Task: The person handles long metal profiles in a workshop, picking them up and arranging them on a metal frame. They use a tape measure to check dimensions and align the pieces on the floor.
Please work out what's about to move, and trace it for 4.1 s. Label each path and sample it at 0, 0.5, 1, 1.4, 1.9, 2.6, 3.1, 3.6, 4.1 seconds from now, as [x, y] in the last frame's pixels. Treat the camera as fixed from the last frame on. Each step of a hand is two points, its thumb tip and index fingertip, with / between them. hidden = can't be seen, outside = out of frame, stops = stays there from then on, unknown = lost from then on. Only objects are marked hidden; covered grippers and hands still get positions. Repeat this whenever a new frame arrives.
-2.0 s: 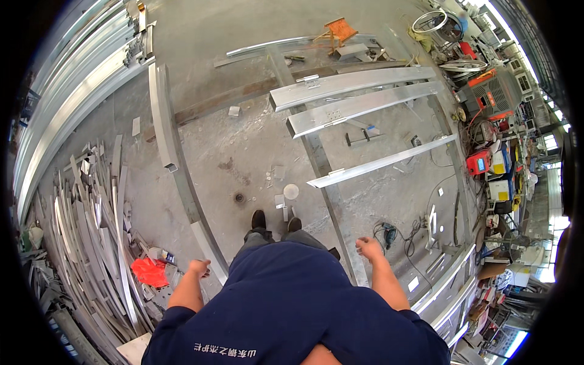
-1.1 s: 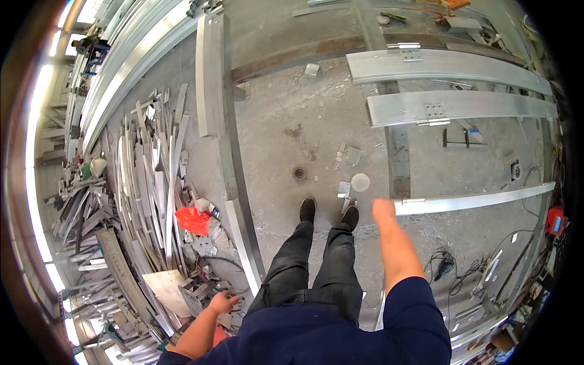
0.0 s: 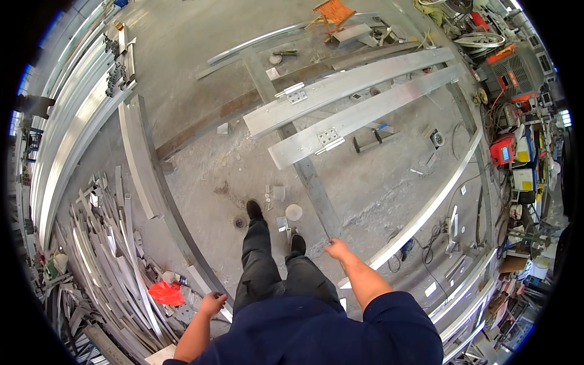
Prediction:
wide hinged aluminium post with red smudge: [379, 107] [379, 107] [379, 107] [379, 107] [379, 107] [379, 107] [382, 105] [364, 109] [365, 111]
left hand: [226, 296]/[224, 297] [207, 231]/[207, 234] [205, 233]/[206, 237] [234, 220]/[235, 224] [271, 245]/[267, 248] [269, 163]/[273, 167] [252, 150]/[259, 156] [260, 144]/[266, 147] [267, 150]/[267, 147]
right hand: [324, 246]/[330, 241] [341, 239]/[346, 235] [340, 212]/[346, 208] [360, 198]/[359, 196] [375, 217]/[371, 222] [341, 203]/[345, 207] [348, 185]/[344, 184] [361, 141]/[355, 140] [374, 144]/[366, 146]

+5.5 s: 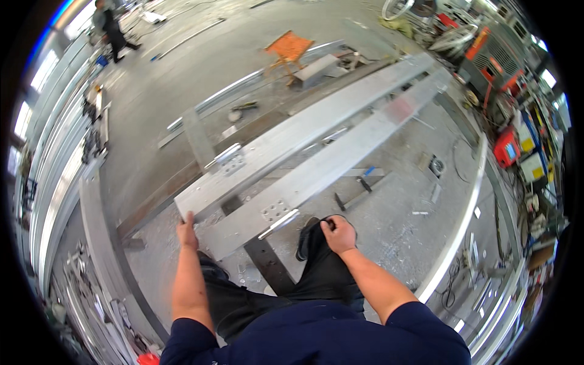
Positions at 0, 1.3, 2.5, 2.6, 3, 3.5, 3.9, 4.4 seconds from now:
short square aluminium tube: outside outside outside outside outside outside outside [222, 339]
left hand: [190, 213]/[190, 212] [167, 203]/[180, 205] [225, 247]/[225, 251] [220, 249]/[219, 252] [177, 301]/[172, 303] outside [177, 350]/[166, 349] [251, 297]/[225, 275]
right hand: [323, 223]/[328, 223] [319, 221]/[325, 221] [325, 217]/[329, 215] [325, 216]/[328, 215] [313, 217]/[315, 215] [308, 223]/[313, 221] [302, 230]/[306, 228] [257, 282]/[254, 263]

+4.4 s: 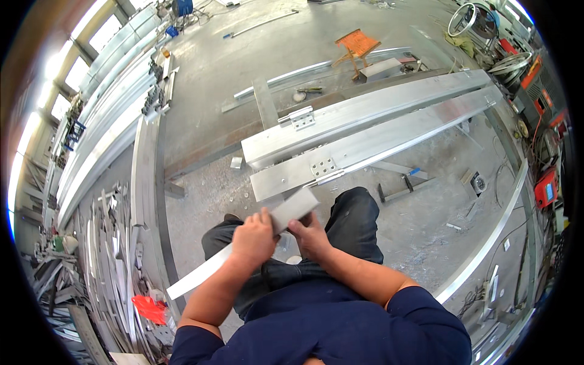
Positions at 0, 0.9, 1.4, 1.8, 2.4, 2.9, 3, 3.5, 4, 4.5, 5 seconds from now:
short square aluminium tube: [239, 248] [328, 155] [322, 148] [318, 149] [317, 150] [311, 153] [311, 153] [316, 149] [337, 163] [344, 195] [303, 223]
left hand: [278, 239]/[262, 209] [267, 204]/[255, 189] [274, 179]/[264, 164] [273, 184]/[266, 164] [270, 180]/[252, 157] [236, 233]/[217, 229] [238, 231]/[220, 227] [275, 191]/[257, 168] [270, 216]/[260, 207] [299, 242]/[292, 234] [241, 256]/[239, 241]
right hand: [290, 221]/[292, 206] [346, 204]/[354, 193] [354, 204]/[359, 196] [353, 204]/[357, 196] [354, 203]/[359, 196] [354, 205]/[357, 198] [352, 205]/[355, 198] [344, 204]/[348, 196] [347, 204]/[352, 195] [355, 188]/[342, 180] [355, 192]/[341, 189]

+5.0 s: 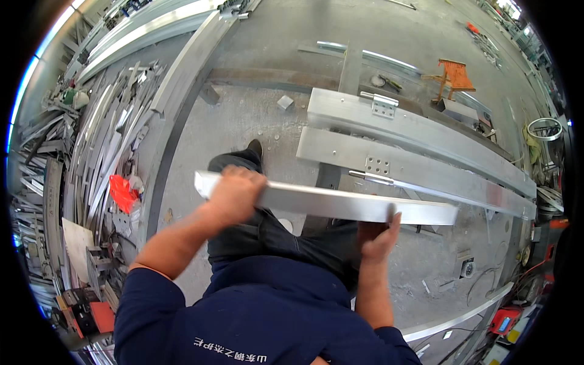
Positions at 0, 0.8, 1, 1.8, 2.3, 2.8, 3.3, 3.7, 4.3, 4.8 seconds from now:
short square aluminium tube: [328, 203] [246, 173] [248, 181] [249, 152] [248, 165] [241, 176] [240, 185] [234, 185] [245, 184] [245, 184]
left hand: [251, 200]/[259, 184] [208, 164]/[213, 150] [211, 170]/[214, 159] [227, 161]/[229, 148] [219, 159]/[222, 153] [216, 174]/[216, 155] [212, 176]/[214, 157] [205, 179]/[208, 156] [302, 116]/[299, 126] [314, 98]/[318, 111]
right hand: [396, 211]/[384, 198] [282, 183]/[271, 185] [276, 185]/[265, 188] [288, 191]/[287, 166] [282, 191]/[287, 170] [282, 195]/[285, 178] [280, 196]/[283, 179] [274, 197]/[276, 180] [364, 210]/[373, 204] [363, 203]/[369, 202]

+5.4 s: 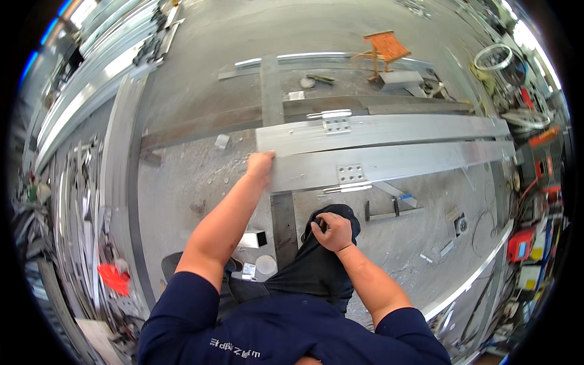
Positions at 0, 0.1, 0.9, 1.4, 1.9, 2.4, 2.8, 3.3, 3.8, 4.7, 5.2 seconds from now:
wide hinged aluminium post with red smudge: [401, 162] [399, 164] [406, 146] stops
wide hinged aluminium post: [388, 130] [392, 130] [398, 117] stops
left hand: [273, 150]/[273, 155] [281, 150]/[280, 154] [266, 171]/[262, 171] [206, 257]/[200, 249] [212, 239]/[205, 234] [395, 178]/[385, 177] [385, 190]/[378, 182] [461, 169]/[452, 168] [471, 169]/[462, 167] [492, 136]/[486, 135] [499, 139]/[493, 138]
right hand: [315, 224]/[320, 220] [314, 224]/[319, 219] [315, 226]/[320, 222] [299, 229]/[306, 225] [346, 253]/[351, 248] [418, 328]/[409, 333] [402, 321]/[392, 324] [418, 337]/[409, 341] [479, 296]/[472, 300] [519, 239]/[516, 239] [539, 224]/[534, 224]

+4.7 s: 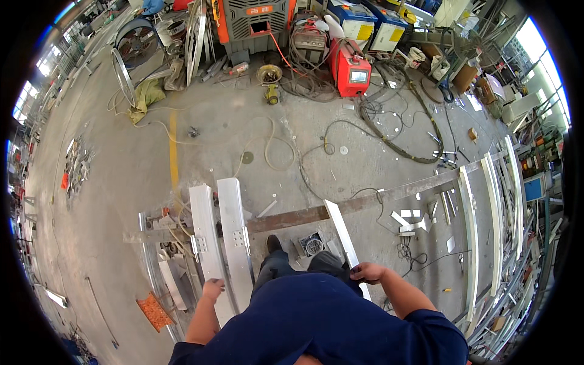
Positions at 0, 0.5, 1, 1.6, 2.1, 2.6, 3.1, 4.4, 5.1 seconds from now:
left hand: [223, 280]/[222, 283] [220, 256]/[220, 258] [219, 262]/[217, 266] [248, 164]/[239, 169] [282, 102]/[274, 106] [321, 74]/[316, 71] [355, 65]/[350, 62] [378, 67]/[375, 66] [370, 75]/[368, 72]
right hand: [350, 278]/[348, 278] [347, 224]/[343, 226] [355, 243]/[358, 246] [363, 162]/[363, 167] [388, 145]/[387, 148] [379, 179]/[376, 179] [365, 118]/[358, 128] [316, 116]/[310, 119] [352, 157]/[347, 156]

